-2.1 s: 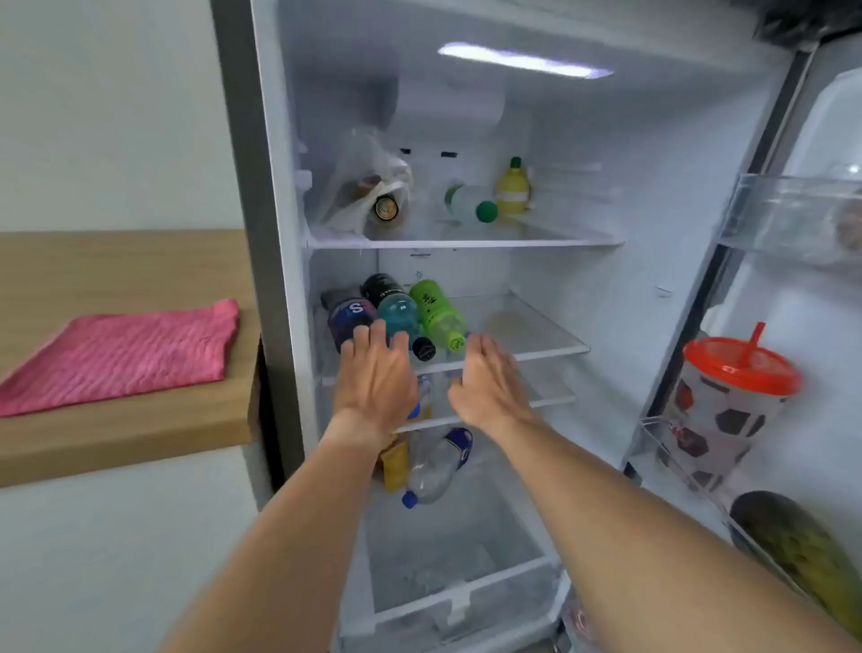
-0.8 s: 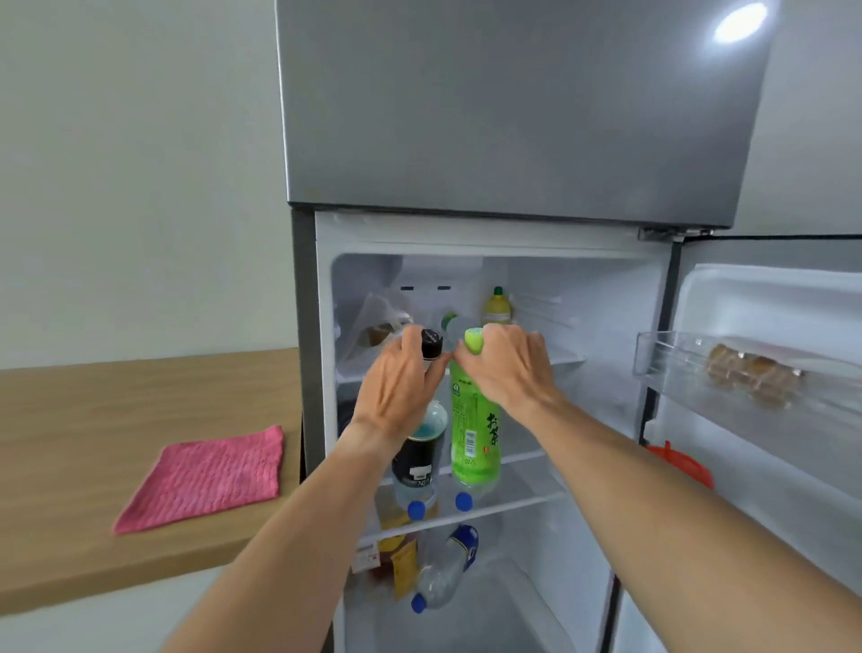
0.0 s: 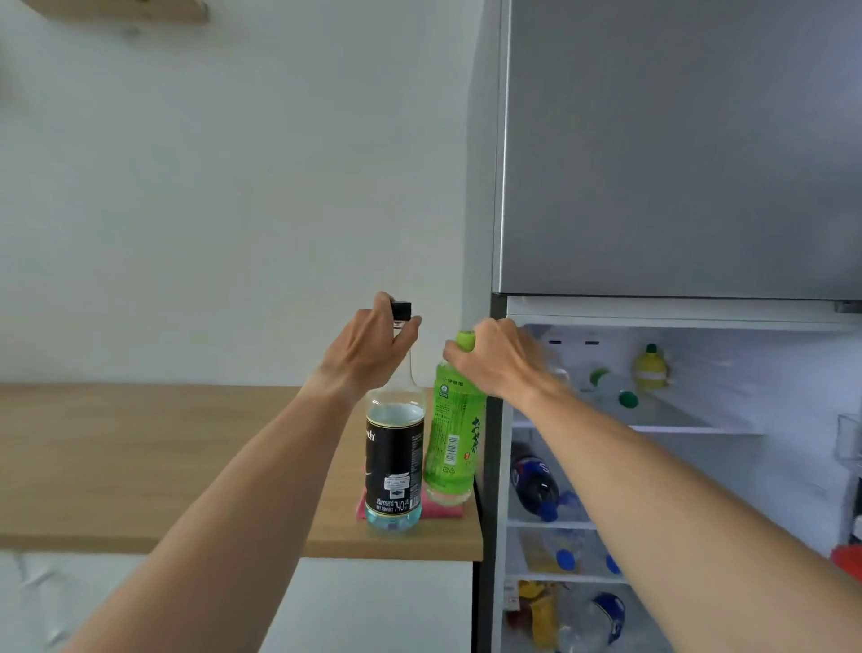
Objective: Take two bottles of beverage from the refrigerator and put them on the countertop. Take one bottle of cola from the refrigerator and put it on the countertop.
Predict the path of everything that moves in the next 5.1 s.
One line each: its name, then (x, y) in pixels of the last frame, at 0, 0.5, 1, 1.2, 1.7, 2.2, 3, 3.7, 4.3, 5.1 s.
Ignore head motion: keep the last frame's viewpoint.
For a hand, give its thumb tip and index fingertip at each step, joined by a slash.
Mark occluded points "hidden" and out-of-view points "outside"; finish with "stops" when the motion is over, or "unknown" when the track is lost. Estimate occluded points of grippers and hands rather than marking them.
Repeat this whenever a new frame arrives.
black-labeled bottle of blue drink: (396, 431) (306, 422) (299, 413) (290, 413) stops
green tea bottle: (454, 424) (391, 398) (341, 412) stops
est cola bottle: (533, 482) (533, 482) (533, 482) (533, 482) (533, 482) (533, 482) (596, 464) (619, 469) (593, 526) (381, 456)
left hand: (417, 314)/(394, 316) (327, 323)/(301, 319) (305, 324)/(286, 323) (305, 339)/(277, 337) (396, 439)/(381, 411) (584, 525)/(572, 531) (563, 501)/(544, 486) (576, 502)/(556, 480) (535, 549)/(505, 490) (405, 499)/(360, 469)
right hand: (451, 345)/(477, 368) (385, 327)/(404, 352) (331, 348)/(352, 353) (336, 357)/(366, 358) (427, 451)/(449, 412) (636, 542)/(652, 526) (591, 502)/(611, 462) (625, 509)/(636, 466) (606, 545)/(618, 466) (392, 436)/(434, 391)

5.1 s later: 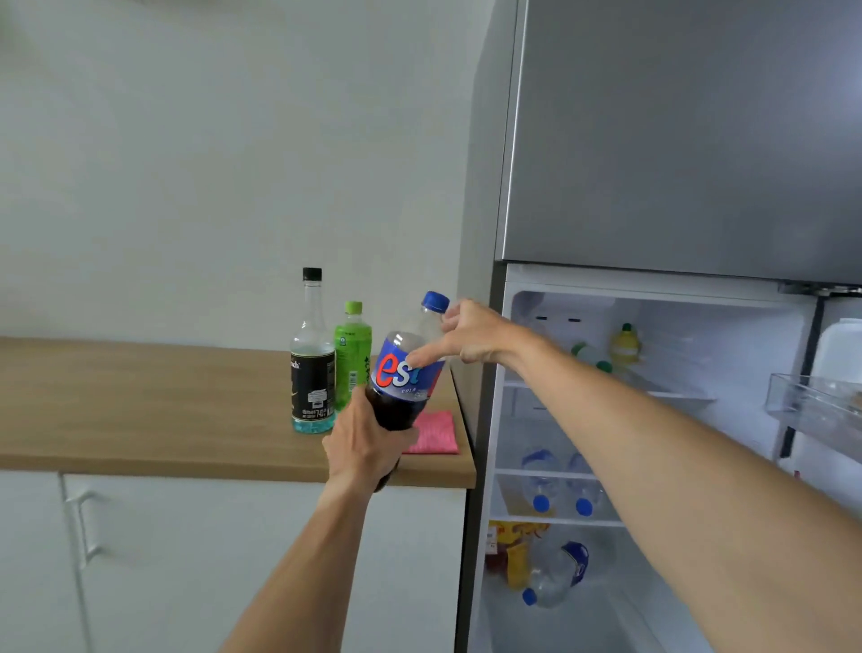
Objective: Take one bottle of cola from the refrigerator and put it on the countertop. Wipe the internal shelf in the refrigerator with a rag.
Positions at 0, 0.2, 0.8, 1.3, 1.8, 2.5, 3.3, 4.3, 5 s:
est cola bottle: (400, 388) (338, 372) (320, 353) (320, 359) (320, 359) hidden hidden hidden hidden
pink rag: (432, 432) (432, 432) (410, 431) (406, 438) (500, 481) (583, 476) (599, 439) (580, 453) (558, 433)
left hand: (417, 427)/(378, 403) (367, 400)/(326, 394) (352, 401)/(300, 387) (333, 445)/(286, 426) (433, 514)/(437, 500) (533, 461)/(528, 458) (528, 440)/(524, 436) stops
right hand: (412, 369)/(443, 340) (388, 415)/(421, 378) (367, 427)/(396, 408) (393, 429)/(403, 419) (497, 480)/(495, 449) (575, 461)/(571, 461) (597, 426)/(591, 425) (571, 445)/(570, 434) (544, 429)/(549, 417)

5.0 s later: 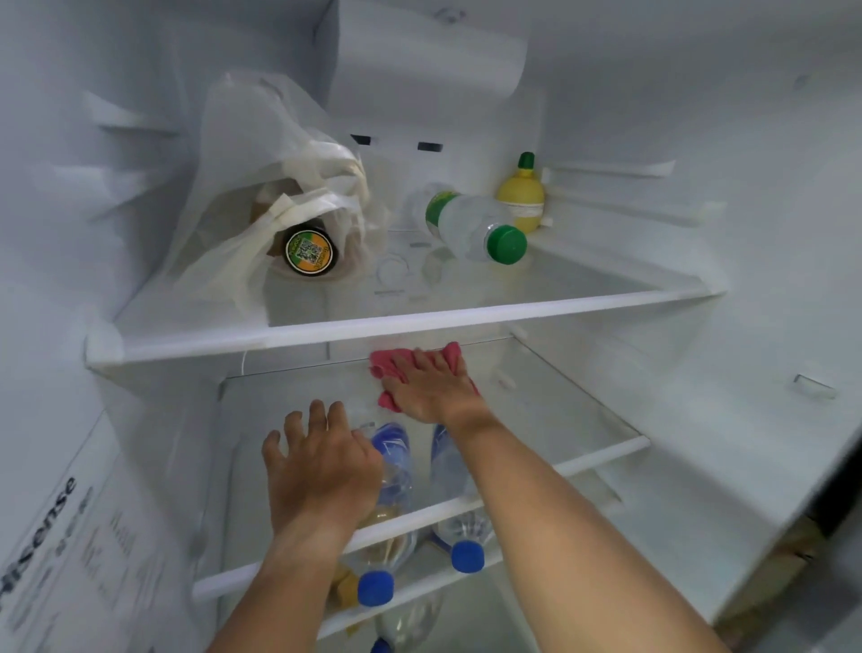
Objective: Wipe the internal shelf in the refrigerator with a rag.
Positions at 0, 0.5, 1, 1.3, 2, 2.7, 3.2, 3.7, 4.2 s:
pink rag: (415, 373) (480, 352) (490, 372) (474, 410) (442, 440) (419, 428) (469, 386) (419, 442) (558, 409)
left hand: (351, 429)/(344, 406) (349, 427)/(342, 400) (349, 429)/(344, 410) (347, 431)/(344, 425) (340, 421)/(339, 411) (301, 458)/(272, 429) (300, 464)/(271, 427) (293, 459)/(266, 438) (302, 453)/(267, 434)
right hand: (387, 378)/(397, 348) (447, 351)/(466, 332) (456, 378)/(469, 347) (438, 418)/(450, 380) (404, 453)/(417, 408) (387, 439)/(395, 395) (432, 397)/(432, 374) (380, 454)/(393, 408) (517, 409)/(536, 384)

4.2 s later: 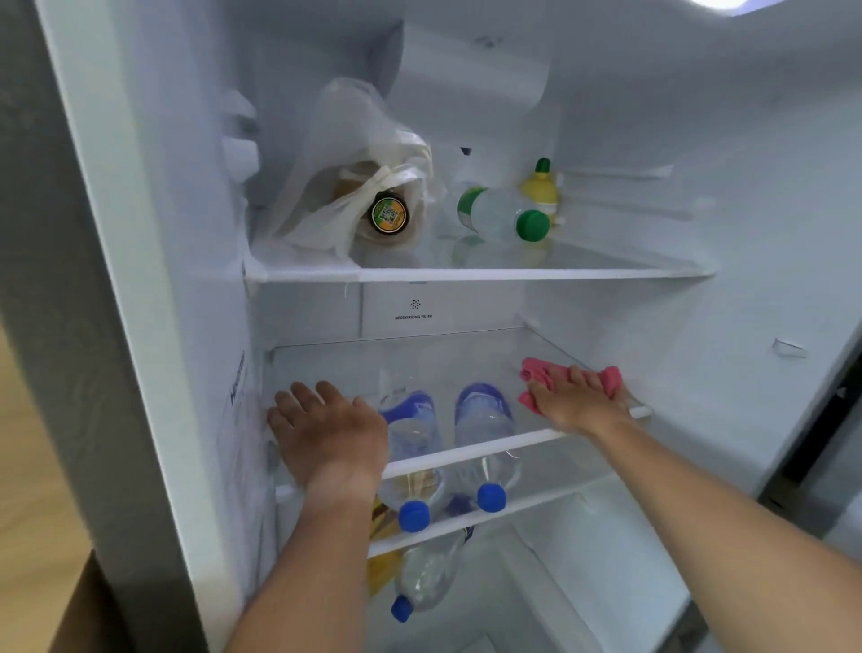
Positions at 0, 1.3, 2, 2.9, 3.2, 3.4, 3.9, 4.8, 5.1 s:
pink rag: (568, 384) (535, 361) (515, 393) (433, 341) (513, 342) (536, 359) (443, 412) (415, 381) (559, 377)
right hand: (532, 381)/(548, 363) (502, 351)/(516, 338) (497, 397)/(492, 373) (416, 343)/(418, 333) (488, 347)/(483, 331) (512, 363)/(513, 352) (418, 422)/(414, 385) (397, 390)/(399, 365) (522, 375)/(541, 358)

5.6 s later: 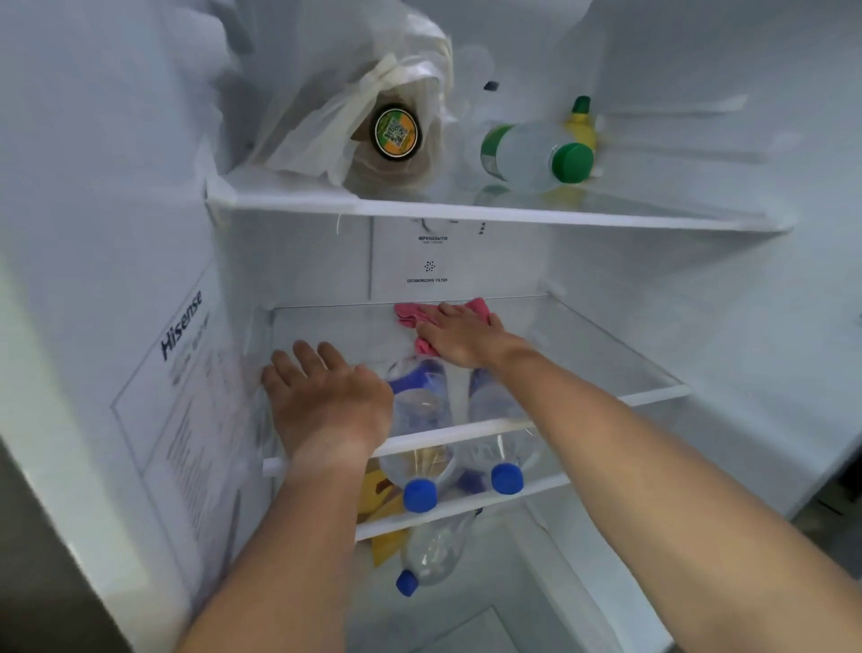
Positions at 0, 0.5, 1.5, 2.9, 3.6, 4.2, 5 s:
pink rag: (440, 323) (539, 307) (377, 333) (580, 356) (474, 312) (551, 363) (587, 367)
left hand: (355, 368)/(319, 341) (354, 366)/(319, 337) (350, 371)/(307, 344) (346, 374)/(309, 355) (356, 363)/(312, 349) stops
right hand: (421, 325)/(423, 307) (511, 316)/(508, 297) (361, 343)/(358, 324) (513, 353)/(554, 333) (442, 302)/(457, 294) (503, 354)/(521, 331) (537, 358)/(551, 337)

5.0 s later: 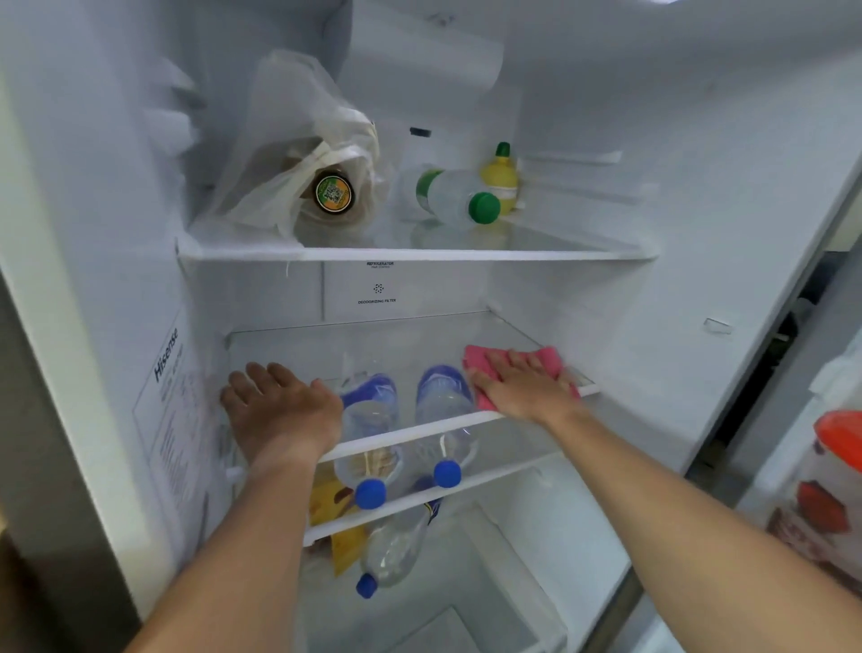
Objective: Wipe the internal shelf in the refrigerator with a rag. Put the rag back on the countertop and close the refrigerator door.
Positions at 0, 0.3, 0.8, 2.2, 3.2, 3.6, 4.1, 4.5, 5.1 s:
pink rag: (516, 373) (414, 399) (410, 366) (402, 428) outside hidden hidden hidden hidden
left hand: (310, 381)/(266, 365) (309, 383)/(266, 376) (309, 382)/(267, 366) (296, 410)/(295, 409) outside unknown
right hand: (472, 368)/(486, 348) (370, 398)/(369, 373) (372, 363)/(379, 340) (373, 455)/(369, 391) outside outside unknown

